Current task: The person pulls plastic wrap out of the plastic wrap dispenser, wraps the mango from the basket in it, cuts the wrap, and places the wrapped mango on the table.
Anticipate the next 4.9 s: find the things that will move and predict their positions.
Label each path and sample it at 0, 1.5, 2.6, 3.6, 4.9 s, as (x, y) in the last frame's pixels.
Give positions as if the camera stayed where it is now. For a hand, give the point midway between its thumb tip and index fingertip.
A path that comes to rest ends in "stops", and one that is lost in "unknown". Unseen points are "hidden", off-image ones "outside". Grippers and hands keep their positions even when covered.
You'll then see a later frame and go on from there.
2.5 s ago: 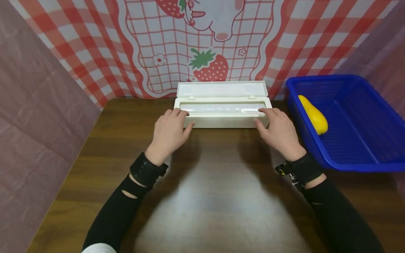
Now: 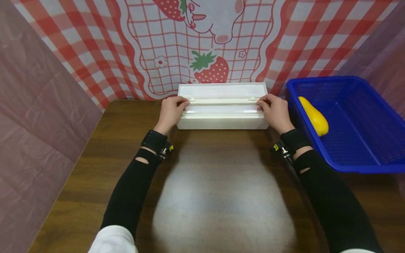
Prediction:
clear plastic wrap sheet: (223, 110) (223, 108) (226, 103) (226, 98) (228, 94)
left hand: (193, 102) (192, 99) (191, 93) (186, 90) (181, 85)
right hand: (261, 102) (263, 99) (267, 93) (277, 89) (296, 84)

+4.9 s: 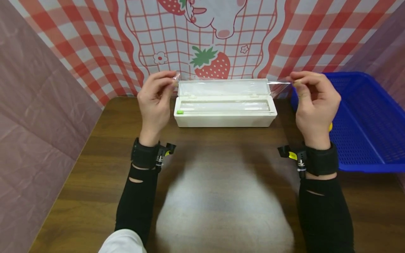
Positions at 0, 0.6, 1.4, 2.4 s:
left hand: (180, 82) (176, 81) (171, 83) (163, 86)
right hand: (300, 81) (307, 80) (319, 81) (339, 87)

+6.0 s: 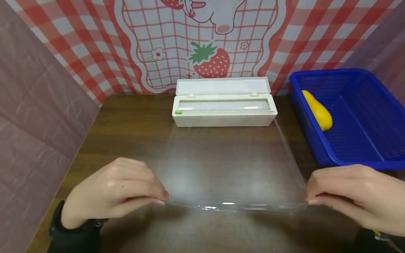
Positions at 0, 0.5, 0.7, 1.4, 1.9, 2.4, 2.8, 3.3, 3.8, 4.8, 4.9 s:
clear plastic wrap sheet: (231, 162) (229, 169) (227, 169) (226, 167) (227, 168) (227, 169) (227, 168) (229, 168) stops
left hand: (168, 201) (184, 221) (187, 222) (189, 220) (191, 210) (184, 216) (187, 210) (191, 197) stops
right hand: (314, 203) (290, 215) (282, 213) (276, 218) (276, 221) (279, 221) (280, 219) (287, 187) (320, 122) unknown

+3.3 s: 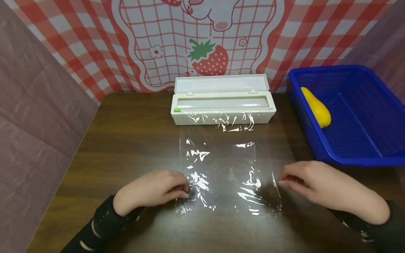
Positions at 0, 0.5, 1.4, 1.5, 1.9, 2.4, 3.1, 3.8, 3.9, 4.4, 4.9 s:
yellow mango: (317, 108) (317, 108) (320, 109) (321, 109) (322, 109) (330, 102) (296, 104) (230, 171) (227, 178) (221, 187) (221, 188)
left hand: (190, 195) (191, 195) (192, 196) (193, 196) (192, 197) (193, 196) (194, 196) (192, 197) (191, 198) (187, 203) (185, 207)
right hand: (285, 184) (318, 119) unknown

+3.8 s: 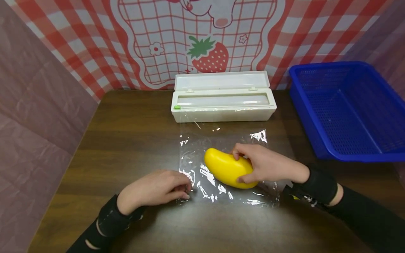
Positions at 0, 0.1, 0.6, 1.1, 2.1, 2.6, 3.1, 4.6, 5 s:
yellow mango: (230, 169) (227, 176) (221, 185) stops
left hand: (192, 195) (192, 195) (187, 201) (186, 205) (188, 196) (183, 196) (181, 201) (206, 174) (213, 182)
right hand: (241, 171) (238, 175) (228, 179) (226, 188) stops

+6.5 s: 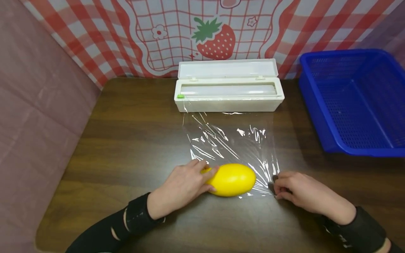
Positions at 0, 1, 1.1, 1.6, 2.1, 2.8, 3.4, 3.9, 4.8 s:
yellow mango: (230, 180) (232, 175) (232, 175) (232, 175) (233, 175) (233, 173) (234, 170) (234, 164) (236, 158)
clear plastic wrap sheet: (231, 147) (230, 141) (229, 140) (227, 139) (229, 139) (230, 137) (231, 134) (231, 129) (231, 126)
left hand: (221, 179) (223, 174) (223, 174) (223, 175) (225, 174) (219, 180) (219, 173) (220, 164) (234, 169)
right hand: (280, 195) (272, 177) (269, 176) (255, 170) (252, 170) (251, 173) (250, 169) (252, 159) (252, 152)

